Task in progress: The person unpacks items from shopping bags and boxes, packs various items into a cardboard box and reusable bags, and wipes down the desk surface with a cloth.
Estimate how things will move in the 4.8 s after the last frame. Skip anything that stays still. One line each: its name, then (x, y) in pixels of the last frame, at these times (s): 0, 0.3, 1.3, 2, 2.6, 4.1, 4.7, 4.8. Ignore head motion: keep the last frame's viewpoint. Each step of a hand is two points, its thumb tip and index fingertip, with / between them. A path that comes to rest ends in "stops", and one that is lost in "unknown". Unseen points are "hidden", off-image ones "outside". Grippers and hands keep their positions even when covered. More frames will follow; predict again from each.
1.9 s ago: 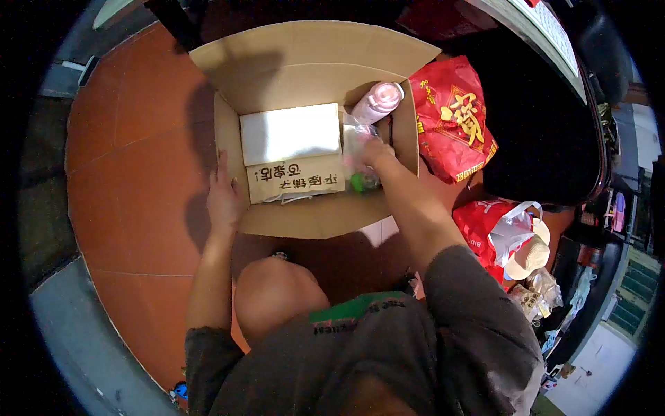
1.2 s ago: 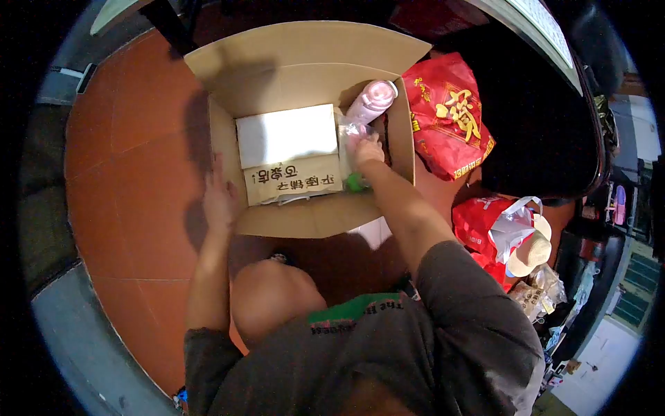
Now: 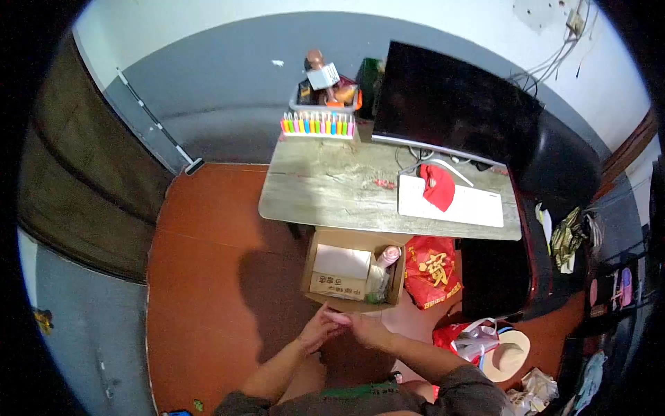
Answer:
clear plastic container with orange clips: (325, 100) (325, 100) (325, 100) (325, 100) (325, 111) (251, 129) (237, 165) (244, 171)
rose gold and white microphone: (322, 75) (322, 75) (322, 75) (322, 75) (322, 75) (236, 87) (217, 127) (220, 131)
bun in clear wrapper: (345, 93) (345, 93) (345, 93) (345, 93) (345, 93) (265, 100) (255, 139) (261, 146)
maroon smartphone: hidden hidden (346, 79) (346, 79) (346, 79) (323, 86) (320, 119) (320, 119)
pink toy rack with colorful pieces: (318, 126) (318, 126) (318, 126) (318, 126) (313, 135) (315, 149) stops
left hand: (337, 323)/(333, 302) (289, 306)/(287, 297) (296, 90)/(300, 87) (329, 108)/(327, 102) (300, 105)/(301, 108) (221, 125)/(227, 126) (198, 156)/(206, 165) (204, 161)/(210, 170)
right hand: (351, 324)/(352, 319) (320, 327)/(315, 311) (331, 143)/(337, 145) (364, 112)/(368, 117) (341, 132)/(352, 124) (333, 85)/(335, 85) (300, 104)/(301, 110) (293, 120)/(294, 125)

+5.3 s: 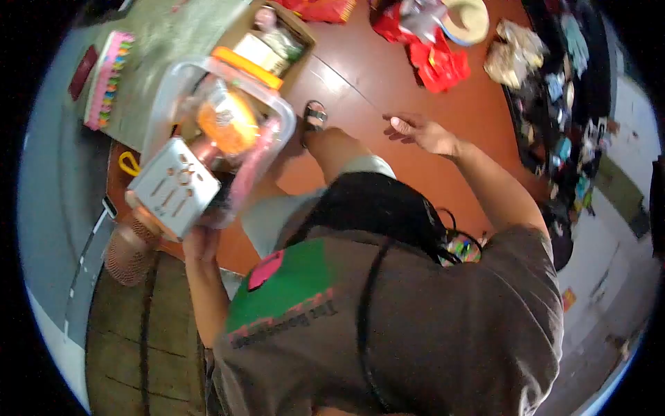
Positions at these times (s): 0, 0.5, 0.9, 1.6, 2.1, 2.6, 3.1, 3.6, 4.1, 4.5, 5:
large cardboard box: (268, 44) (268, 44) (268, 44) (268, 44) (268, 44) (268, 44) (268, 44) (268, 44) (207, 96) (216, 87) (226, 81)
clear plastic container with orange clips: (218, 135) (237, 130) (261, 89) (234, 66) (225, 73) (222, 73) (219, 81) (219, 84) (207, 88) stops
rose gold and white microphone: (171, 189) (202, 175) (259, 101) (226, 67) (215, 74) (204, 80) (198, 71) (207, 67) stops
bun in clear wrapper: (228, 120) (262, 125) (284, 77) (247, 53) (236, 61) hidden hidden hidden (250, 56) (227, 76) (223, 77)
left hand: (192, 205)/(196, 189) (202, 197)/(206, 187) (248, 119)/(248, 112) (224, 86)/(223, 88) (221, 101)/(213, 101) (204, 97)/(194, 97) (204, 100)/(196, 99) (205, 99)/(200, 92) (195, 112)/(187, 108) (198, 113)/(194, 116) (205, 112)/(205, 115)
right hand: (391, 118)/(383, 119) (360, 126)/(354, 118) (300, 78)/(300, 71) (252, 56)/(252, 50) (244, 65)/(241, 56) (214, 87)/(203, 66) (210, 76)/(191, 64) (224, 59)/(218, 51) (253, 58)/(248, 48) (242, 75)/(240, 73) (237, 77)/(228, 72)

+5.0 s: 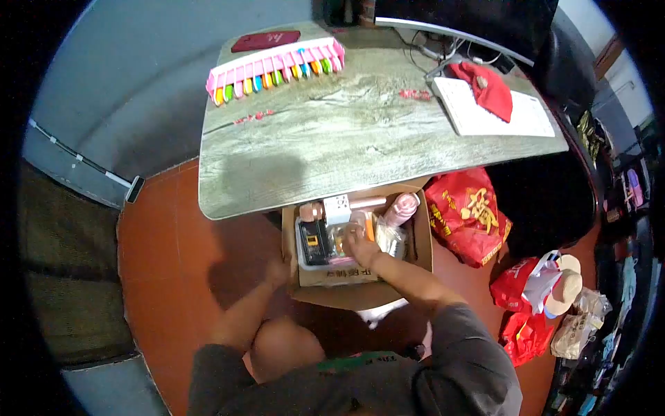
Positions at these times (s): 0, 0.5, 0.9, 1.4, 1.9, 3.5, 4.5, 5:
large cardboard box: (357, 244) (360, 229) (361, 228) (307, 222) (307, 222) (307, 222) (356, 229) (360, 230)
bun in clear wrapper: (347, 237) (348, 215) stops
small jar with red and white label: (368, 12) (368, 12) (368, 12) outside (377, 0) hidden (316, 252) (312, 251)
left hand: (288, 254)/(283, 256) (295, 240)/(293, 239) (297, 222)/(293, 223) (253, 194)/(251, 146) (279, 203)/(272, 154) (282, 207)/(274, 148) (304, 271)/(300, 263) (298, 269)/(293, 277)
right hand: (358, 252)/(353, 238) (382, 273)/(369, 243) (334, 94)/(338, 71) (330, 10)/(361, 1) outside (297, 11)/outside (319, 259)/(307, 248) (314, 254)/(308, 248)

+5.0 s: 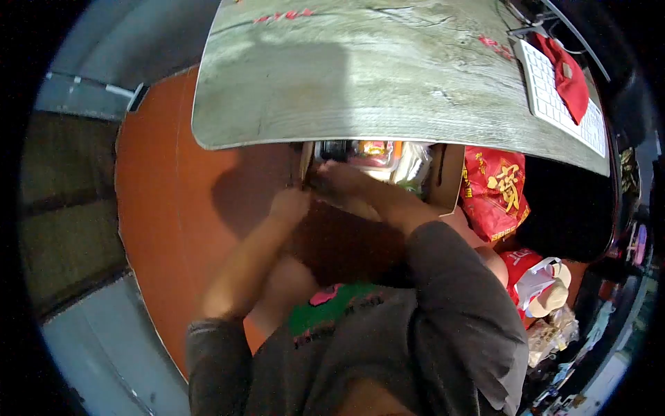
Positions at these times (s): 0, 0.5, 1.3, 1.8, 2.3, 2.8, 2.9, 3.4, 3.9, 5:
large cardboard box: (384, 172) (386, 172) (398, 146) hidden hidden hidden hidden hidden hidden hidden
red tote bag with gold lettering: (495, 191) (495, 191) (495, 191) (495, 191) (495, 191) (495, 191) (495, 191) (495, 191) (452, 166) (409, 210)
left hand: (305, 201)/(298, 208) (305, 202)/(307, 183) (349, 160)/(350, 141) (345, 131)/(348, 112) (346, 121)/(350, 102) (369, 150)/(378, 130) (374, 172)/(385, 152) (331, 191)/(332, 174) (398, 219)/(419, 197) (342, 224)/(335, 213)
right hand: (325, 183)/(320, 175) (386, 192)/(383, 173) (443, 135)/(447, 127) (426, 108)/(433, 100) (438, 113)/(443, 103) (412, 180)/(418, 174) (392, 180)/(397, 171) (417, 154)/(419, 146) (439, 218)/(435, 209) (517, 122)/(523, 115)

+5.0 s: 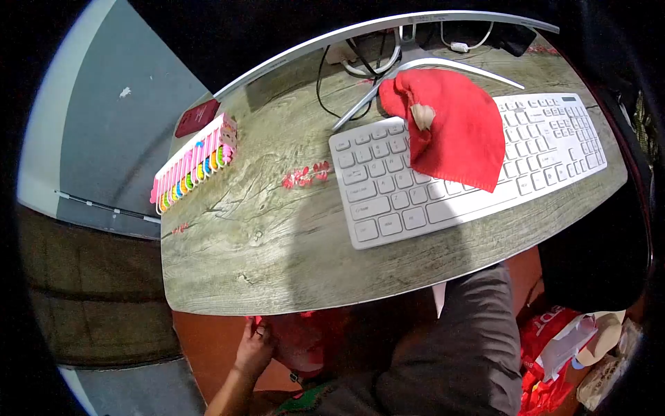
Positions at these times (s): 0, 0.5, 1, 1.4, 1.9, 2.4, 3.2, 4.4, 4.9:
red tote bag with gold lettering: (299, 338) (291, 337) (294, 319) (289, 321) (288, 321) (292, 338) (394, 371) (435, 358) (536, 377)
red and white tote bag: hidden hidden (419, 324) (378, 358) (373, 370) (397, 346) (517, 412) hidden outside
left hand: (271, 342)/(269, 334) (268, 334)/(271, 323) (281, 345)/(294, 341) (284, 357)/(288, 353) (310, 353)/(308, 327) (296, 376)/(311, 373) (365, 387)/(378, 385) (448, 342)/(459, 321) (488, 407)/(508, 387)
right hand: (491, 174)/(497, 159) (488, 232)/(492, 208) (399, 354)/(400, 343) (358, 392)/(340, 382) (365, 404)/(355, 389) (431, 382)/(425, 370) unknown

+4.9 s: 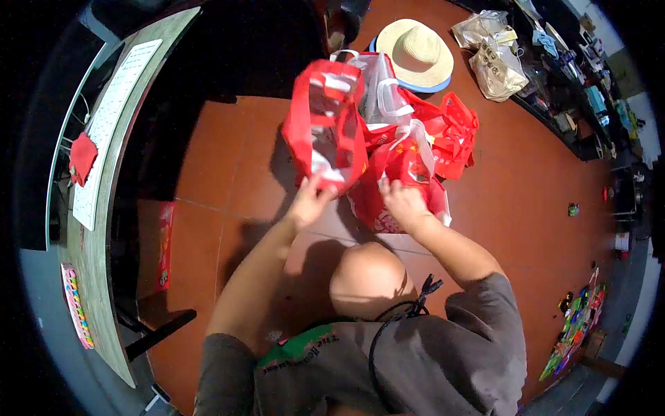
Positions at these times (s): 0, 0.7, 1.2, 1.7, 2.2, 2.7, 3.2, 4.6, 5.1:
maroon smartphone: (65, 291) (65, 291) (65, 291) (65, 291) (65, 291) (64, 286) (55, 301) (65, 283) (65, 283)
pink toy rack with colorful pieces: (77, 306) (77, 306) (77, 306) (77, 306) (77, 306) (77, 306) (77, 306) (77, 305) (102, 399)
red cloth: (82, 157) (82, 157) (82, 157) (79, 164) (82, 275) (72, 250) (79, 285) (90, 324) (57, 257)
red tote bag with gold lettering: (325, 125) (282, 174) (239, 245) (96, 308) stops
red and white tote bag: (400, 185) (373, 210) (373, 210) hidden hidden hidden hidden hidden hidden
left hand: (331, 188)/(318, 160) (307, 218)/(305, 182) (255, 273)/(246, 247) (126, 403)/(116, 397) (73, 330)/(66, 322) (69, 295)/(58, 282) (63, 313)/(45, 288) (91, 345)/(73, 325) outside/(120, 411)
right hand: (393, 195)/(392, 181) (351, 188)/(338, 157) (235, 212)/(207, 179) (77, 164)/(78, 141) (92, 285)/(79, 270) (78, 259)/(69, 241) (88, 295)/(75, 283) (104, 342)/(91, 328) (61, 268)/(57, 256)

